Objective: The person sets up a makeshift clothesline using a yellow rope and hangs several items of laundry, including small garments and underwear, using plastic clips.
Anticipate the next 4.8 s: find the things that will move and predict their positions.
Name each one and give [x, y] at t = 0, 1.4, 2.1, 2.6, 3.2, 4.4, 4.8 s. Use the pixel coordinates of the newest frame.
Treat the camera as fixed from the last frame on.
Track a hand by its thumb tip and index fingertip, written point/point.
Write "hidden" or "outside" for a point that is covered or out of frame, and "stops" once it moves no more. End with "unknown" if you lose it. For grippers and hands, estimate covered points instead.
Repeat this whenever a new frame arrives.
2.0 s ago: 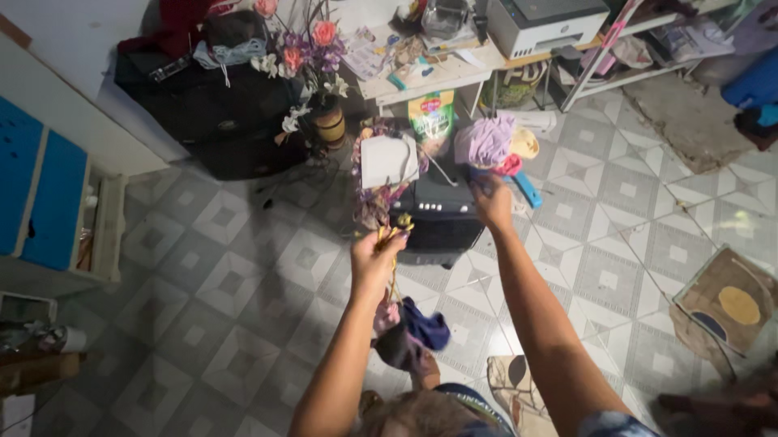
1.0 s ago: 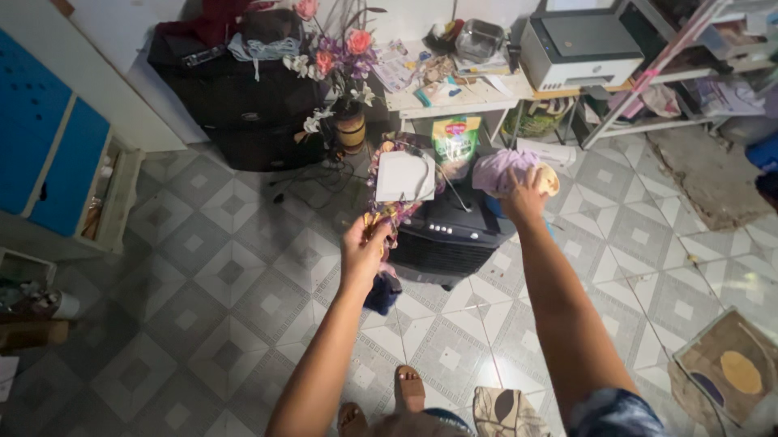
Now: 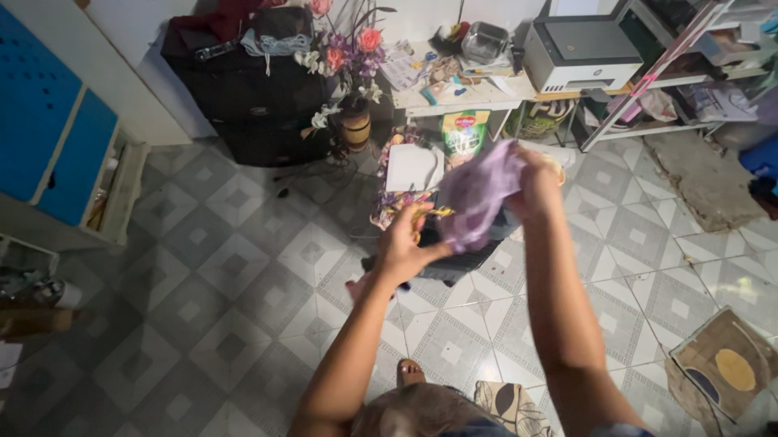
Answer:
yellow rope: [423, 215] [345, 264] [296, 258] [350, 252] [361, 210] [354, 196] [365, 201]
lilac underwear: [478, 194] [463, 309] [423, 313] [416, 321] [367, 255] [382, 241] [403, 247]
bunch of navy, gray and pink garments: [367, 282] [380, 361] [343, 398] [333, 326] [391, 324] [397, 292] [357, 302]
left hand: [453, 245]/[433, 207] [371, 269]/[354, 284] [316, 265]/[311, 272] [369, 267]/[367, 267] [379, 216]/[379, 223] [374, 197]/[364, 210] [384, 205]/[379, 212]
right hand: [522, 147]/[512, 147] [593, 298]/[582, 292] [558, 311]/[541, 299] [396, 278]/[382, 254] [395, 259]/[383, 254] [437, 216]/[433, 223] [444, 238]/[422, 227]

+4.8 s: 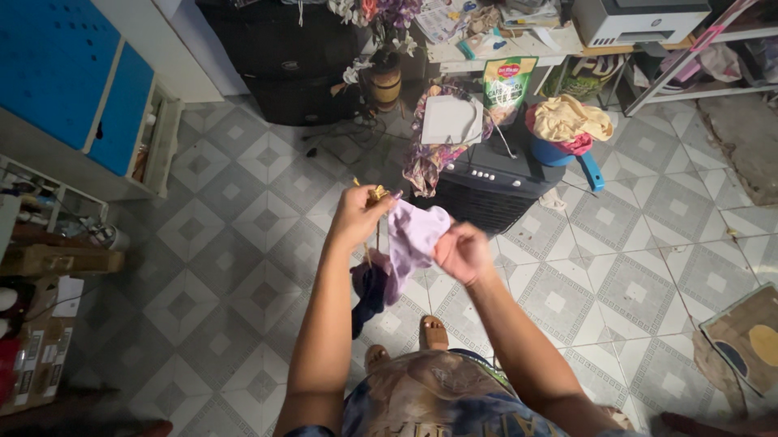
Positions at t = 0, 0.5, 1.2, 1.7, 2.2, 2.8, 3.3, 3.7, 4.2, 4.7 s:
yellow rope: [377, 193] [370, 202] [348, 191] [278, 227] [305, 232] [356, 188] [448, 175] [480, 185] [558, 199] [618, 233]
lilac underwear: [413, 238] [408, 246] [422, 227] [441, 231] [405, 265] [381, 262] [442, 244] [491, 258] [533, 256] [601, 253]
bunch of navy, gray and pink garments: [368, 289] [370, 275] [375, 290] [337, 254] [356, 260] [347, 261] [416, 254] [463, 260] [514, 247] [569, 252]
left hand: [396, 197]/[390, 204] [389, 206]/[391, 210] [346, 190]/[350, 184] [172, 163]/[182, 166] [192, 162]/[205, 170] [370, 193]/[371, 173] [452, 189]/[457, 182] [487, 188]/[483, 197] [563, 202]/[563, 203] [616, 238]/[611, 242]
right hand: [452, 230]/[432, 219] [399, 243]/[395, 224] [408, 206]/[404, 202] [446, 212]/[441, 205] [499, 135]/[488, 146] [428, 191]/[424, 182] [453, 172]/[446, 169] [553, 165]/[548, 164] [574, 205]/[559, 201] [632, 248]/[624, 235]

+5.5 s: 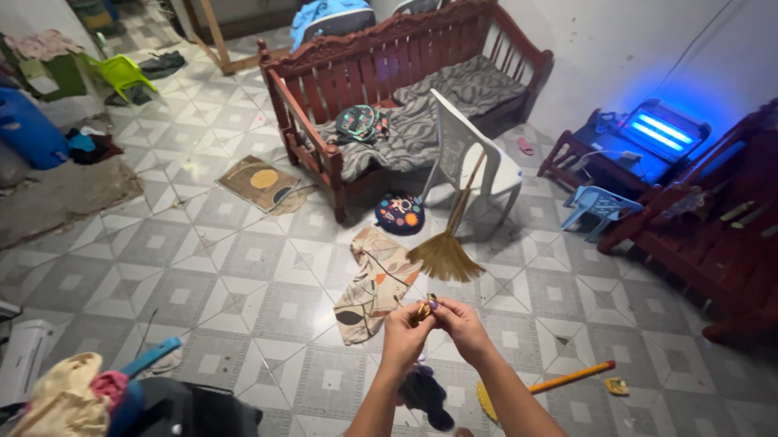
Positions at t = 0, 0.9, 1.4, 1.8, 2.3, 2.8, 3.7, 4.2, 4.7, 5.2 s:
yellow rope: [427, 308] [524, 274] [552, 233] [552, 193] [577, 146] [696, 136] outside outside outside outside
lilac underwear: [419, 368] [502, 306] [542, 276] [527, 235] [537, 144] [665, 148] outside outside outside outside
bunch of navy, gray and pink garments: [423, 395] [462, 294] [518, 278] [506, 242] [510, 148] [639, 135] [766, 219] outside outside outside
left hand: [435, 312]/[437, 305] [533, 281]/[532, 279] [556, 237]/[555, 237] [558, 197]/[561, 194] [529, 93]/[530, 97] [547, 48]/[551, 58] [682, 122]/[670, 124] [728, 118]/[718, 118] outside outside
right hand: [435, 306]/[422, 307] [541, 270]/[525, 272] [565, 236]/[552, 236] [569, 187]/[557, 190] [644, 151]/[637, 151] outside outside outside outside outside

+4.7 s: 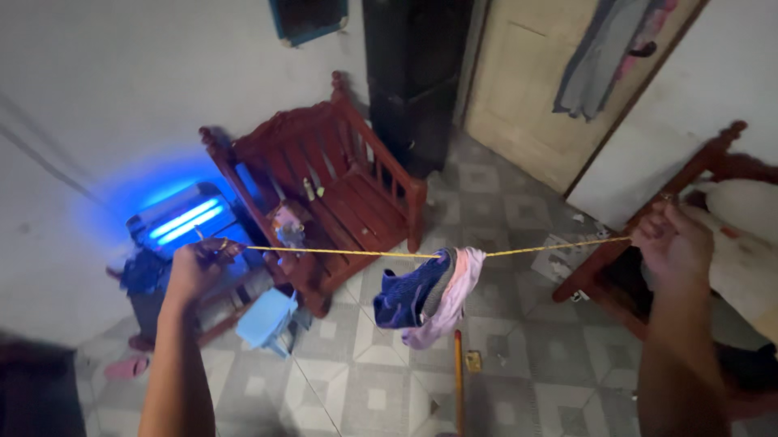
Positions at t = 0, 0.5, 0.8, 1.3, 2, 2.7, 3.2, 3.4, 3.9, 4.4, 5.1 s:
yellow rope: [419, 255] [450, 142] [422, 81] [361, 19] [323, 13] [326, 11] [325, 14] [327, 16] [311, 52] [359, 42] [376, 75]
lilac underwear: [455, 297] [500, 171] [453, 110] [403, 26] [359, 6] [360, 7] [362, 5] [363, 11] [345, 23] [363, 66] [371, 95]
bunch of navy, gray and pink garments: [413, 293] [467, 172] [426, 114] [379, 37] [339, 18] [341, 25] [347, 21] [346, 31] [334, 50] [354, 98] [361, 117]
left hand: [235, 250]/[234, 246] [285, 142]/[280, 138] [279, 108]/[274, 108] [233, 71]/[223, 70] [229, 65]/[223, 70] [231, 65]/[221, 70] [235, 72]/[224, 79] [236, 77]/[228, 84] [239, 160]/[239, 171] [255, 179]/[259, 188] [295, 163]/[300, 164]
right hand: [673, 205]/[664, 214] [660, 75]/[657, 79] [591, 1]/[591, 6] outside outside outside outside outside outside outside outside

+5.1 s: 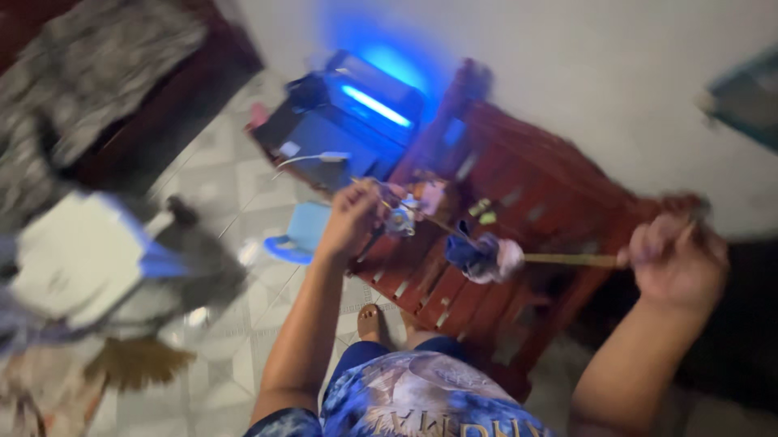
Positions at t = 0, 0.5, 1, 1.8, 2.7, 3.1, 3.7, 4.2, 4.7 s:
yellow rope: [535, 257] [226, 380] outside outside outside hidden hidden hidden hidden
lilac underwear: [504, 260] [289, 404] outside outside outside outside hidden hidden hidden
bunch of navy, gray and pink garments: [470, 255] [257, 409] outside outside outside outside hidden hidden hidden
left hand: [380, 193]/[381, 199] [221, 362]/[197, 379] outside outside outside unknown
right hand: [705, 224]/[678, 226] [354, 333]/[355, 349] outside outside outside outside outside outside outside

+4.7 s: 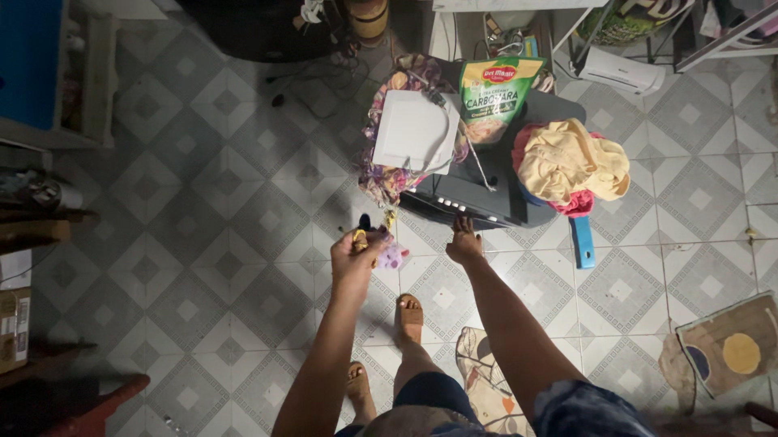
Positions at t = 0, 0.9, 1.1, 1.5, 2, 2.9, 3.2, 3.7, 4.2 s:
yellow rope: [367, 239] [385, 243] [394, 248] [455, 260] [579, 326] outside outside outside outside
lilac underwear: [389, 256] [413, 280] [419, 290] [469, 300] [576, 372] outside outside outside outside
bunch of navy, gray and pink garments: [366, 223] [392, 280] [398, 290] [449, 301] [547, 364] outside outside outside hidden
blue dipper with cream and pink laundry: [570, 170] [570, 170] [570, 170] [606, 177] [685, 349] outside outside outside outside
left hand: [386, 240]/[381, 238] [405, 244]/[395, 247] [414, 251]/[404, 252] [474, 271]/[460, 268] [594, 348]/[582, 339] outside outside outside outside
right hand: [449, 243]/[457, 212] [461, 238]/[463, 212] [499, 236]/[491, 229] [591, 232]/[589, 237] [610, 383]/[614, 386] outside outside outside outside

